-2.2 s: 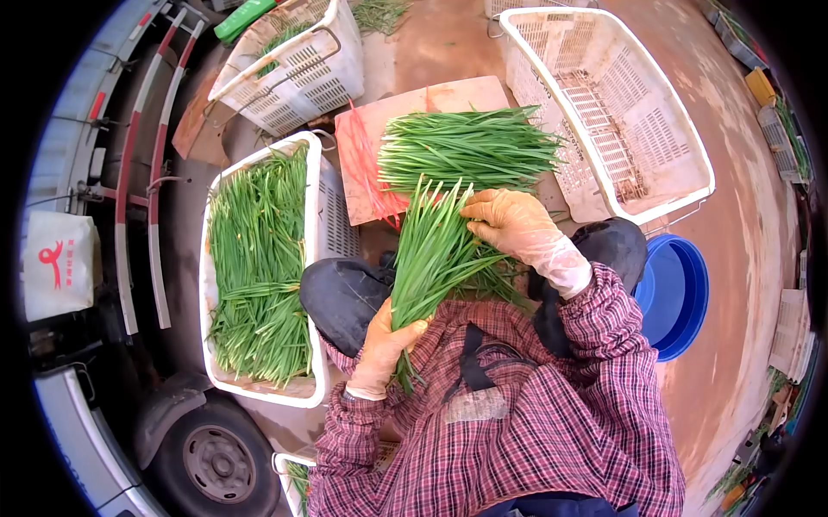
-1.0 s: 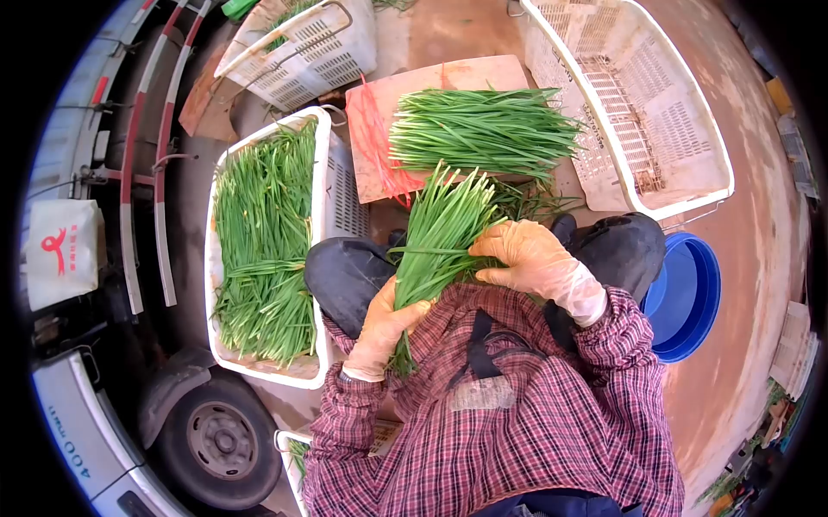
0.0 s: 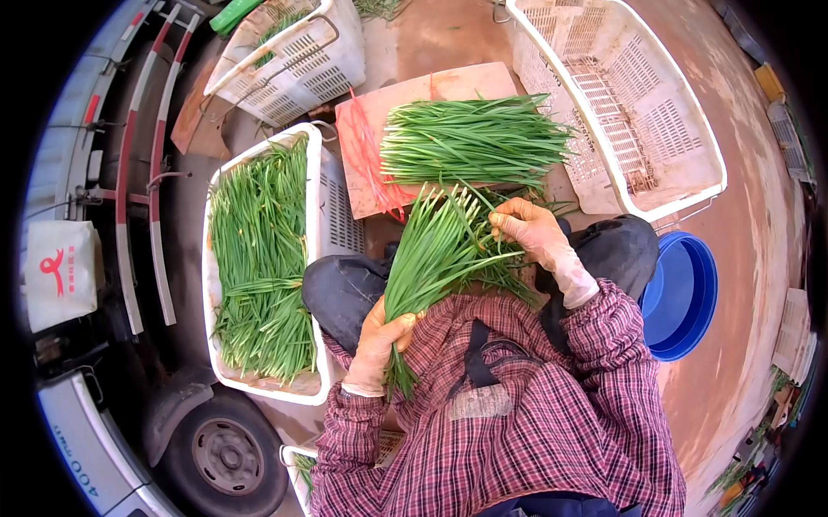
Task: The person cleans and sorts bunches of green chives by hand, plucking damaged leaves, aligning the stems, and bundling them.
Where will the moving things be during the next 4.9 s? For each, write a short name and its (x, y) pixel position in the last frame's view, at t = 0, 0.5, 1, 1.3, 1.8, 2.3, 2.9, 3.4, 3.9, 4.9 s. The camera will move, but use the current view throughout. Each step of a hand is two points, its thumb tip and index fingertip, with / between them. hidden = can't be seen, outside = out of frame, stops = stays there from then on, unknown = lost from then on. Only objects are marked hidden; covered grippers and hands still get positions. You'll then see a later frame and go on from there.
bunch of green chives: (424, 265) (395, 260) (407, 267) (399, 273) (384, 282) (379, 298) stops
left hand: (415, 314)/(416, 298) (373, 307)/(396, 321) (402, 330)/(436, 312) (391, 339)/(422, 319) (380, 356)/(408, 329) (371, 373)/(395, 357) (361, 370)/(385, 361) (362, 365)/(393, 359) (365, 365)/(399, 359) (367, 361)/(404, 358)
right hand: (493, 218)/(493, 220) (468, 261)/(472, 275) (410, 246)/(400, 236) (411, 264)/(406, 262) (442, 237)/(442, 244) (477, 223)/(486, 208) (432, 271)/(437, 261) (439, 241)/(448, 232) (466, 212)/(474, 192) (423, 260)/(418, 248)

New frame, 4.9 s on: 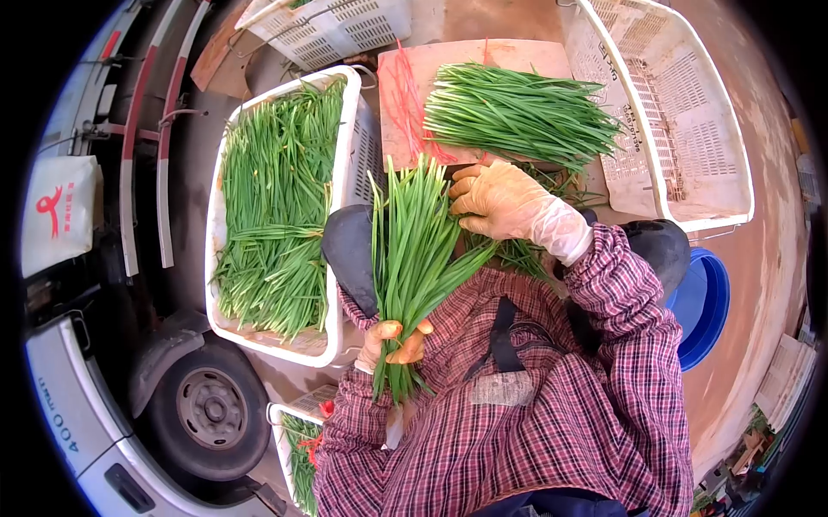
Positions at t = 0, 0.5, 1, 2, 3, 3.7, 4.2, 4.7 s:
bunch of green chives: (411, 261) (414, 261) (411, 262) (438, 270) (399, 268) (394, 268) (386, 268) (387, 265)
thin chive leaf: hidden hidden hidden hidden hidden (434, 184) (417, 183) hidden
left hand: (389, 327)/(429, 328) (388, 326)/(428, 329) (389, 323)/(431, 325) (423, 337)/(450, 327) (372, 331)/(408, 328) (359, 339)/(394, 339) (355, 338)/(380, 342) (354, 340)/(380, 343)
right hand: (466, 225)/(461, 212) (516, 193)/(519, 185) (443, 225)/(443, 218) (482, 188)/(470, 160) (437, 220)/(426, 204) (447, 208)/(450, 191) (453, 177)/(461, 179) (414, 185)/(423, 179)

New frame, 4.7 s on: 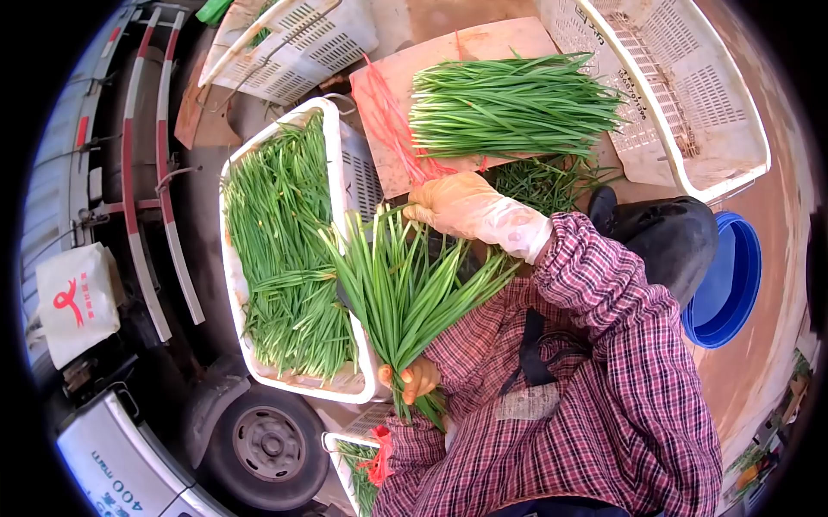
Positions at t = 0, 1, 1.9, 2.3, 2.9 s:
bunch of green chives: (401, 302) (395, 300) (404, 299) (405, 283) (500, 194)
left hand: (384, 377)/(407, 380) (388, 380)/(412, 382) (394, 373)/(422, 369) (404, 329)/(439, 321) (518, 299)/(518, 290)
right hand: (410, 220)/(419, 208) (429, 351)/(432, 339) (446, 246)/(445, 235) (500, 295)/(508, 296) (493, 218)/(462, 204)

